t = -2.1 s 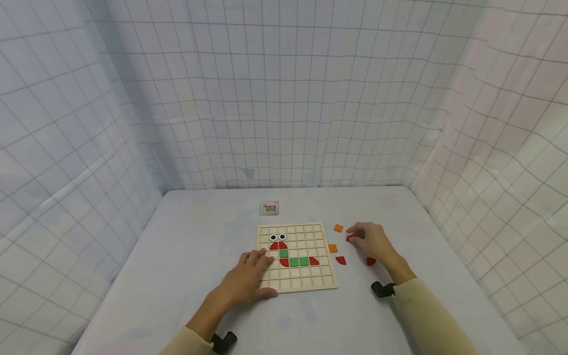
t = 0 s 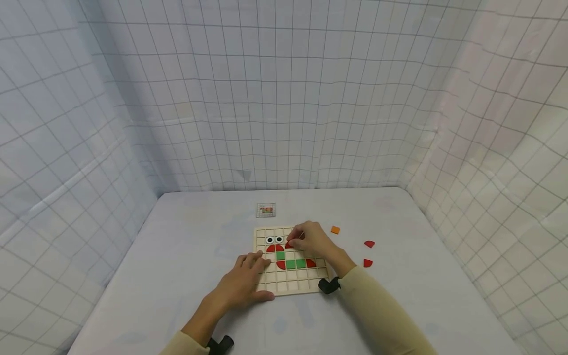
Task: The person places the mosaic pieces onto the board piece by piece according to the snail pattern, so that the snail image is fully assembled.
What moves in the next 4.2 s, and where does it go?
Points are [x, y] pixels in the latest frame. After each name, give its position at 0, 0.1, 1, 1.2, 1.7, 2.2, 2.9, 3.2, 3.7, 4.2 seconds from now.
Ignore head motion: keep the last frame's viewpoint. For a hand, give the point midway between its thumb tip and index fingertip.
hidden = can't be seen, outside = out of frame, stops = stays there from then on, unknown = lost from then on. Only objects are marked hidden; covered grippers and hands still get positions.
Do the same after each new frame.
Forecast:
right hand: [280, 242] [280, 242] [279, 245] [279, 246] [278, 247] [283, 253] [309, 245] [323, 256] [328, 264] [329, 265]

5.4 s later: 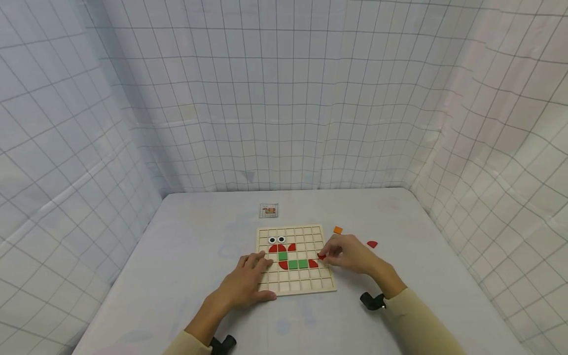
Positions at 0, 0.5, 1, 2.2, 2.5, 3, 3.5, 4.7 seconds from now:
red quarter-circle tile: [322, 255] [302, 255] [293, 256] stops
orange square tile: [337, 230] [337, 230] [337, 230] [337, 230] [337, 230] [338, 230] [338, 231] [326, 234]
right hand: [313, 259] [292, 257] [284, 259] [297, 242] [319, 229] [328, 231] [328, 232] [317, 236]

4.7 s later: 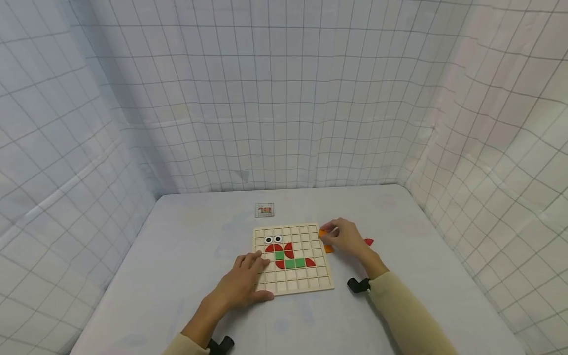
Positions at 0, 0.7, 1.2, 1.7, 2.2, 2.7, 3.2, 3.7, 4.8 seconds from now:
orange square tile: [322, 233] [308, 238] [302, 245] stops
orange square tile: [328, 248] hidden hidden hidden hidden hidden [329, 248] [329, 245] [304, 253]
right hand: [313, 234] [300, 240] [293, 247] [291, 247] [286, 246] [297, 241] [318, 248] [317, 247] [295, 254]

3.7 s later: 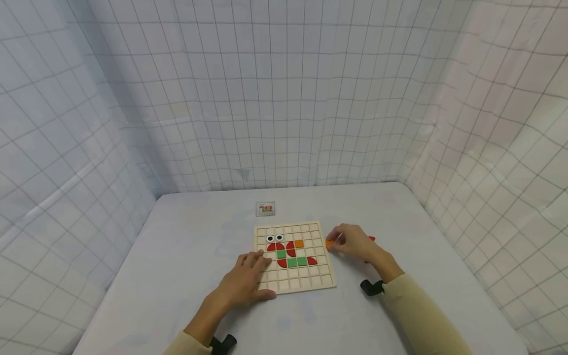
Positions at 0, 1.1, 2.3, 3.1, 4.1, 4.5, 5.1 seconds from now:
orange square tile: [330, 244] [306, 252] [304, 252] stops
right hand: [318, 246] [297, 253] [296, 254] [292, 253] [353, 236] [355, 239] [350, 239]

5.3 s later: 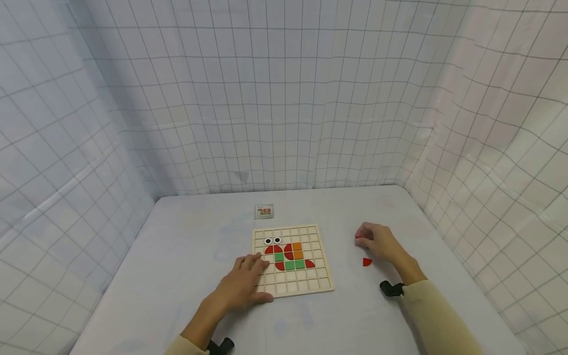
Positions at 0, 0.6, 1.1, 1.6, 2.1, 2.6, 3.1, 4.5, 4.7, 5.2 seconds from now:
red quarter-circle tile: [359, 240] [337, 237] [320, 238] [309, 239] [305, 242] [305, 246] stops
right hand: [347, 240] [328, 235] [309, 237] [299, 239] [295, 241] [296, 244] [296, 246] [327, 249] [338, 254] [357, 263]

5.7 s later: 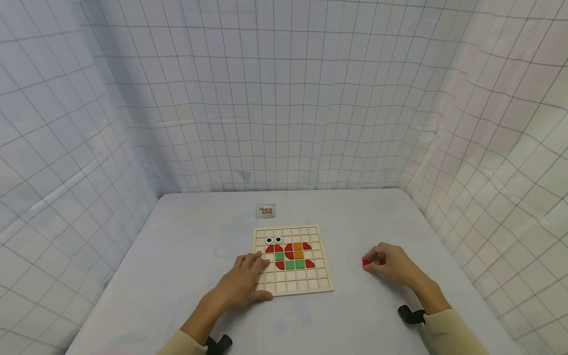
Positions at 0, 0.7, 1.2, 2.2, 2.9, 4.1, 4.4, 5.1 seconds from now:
red quarter-circle tile: [366, 262] [364, 261] [353, 257] [334, 255] [321, 254] [312, 254] stops
right hand: [356, 265] [353, 264] [342, 261] [324, 257] [311, 258] [302, 257] stops

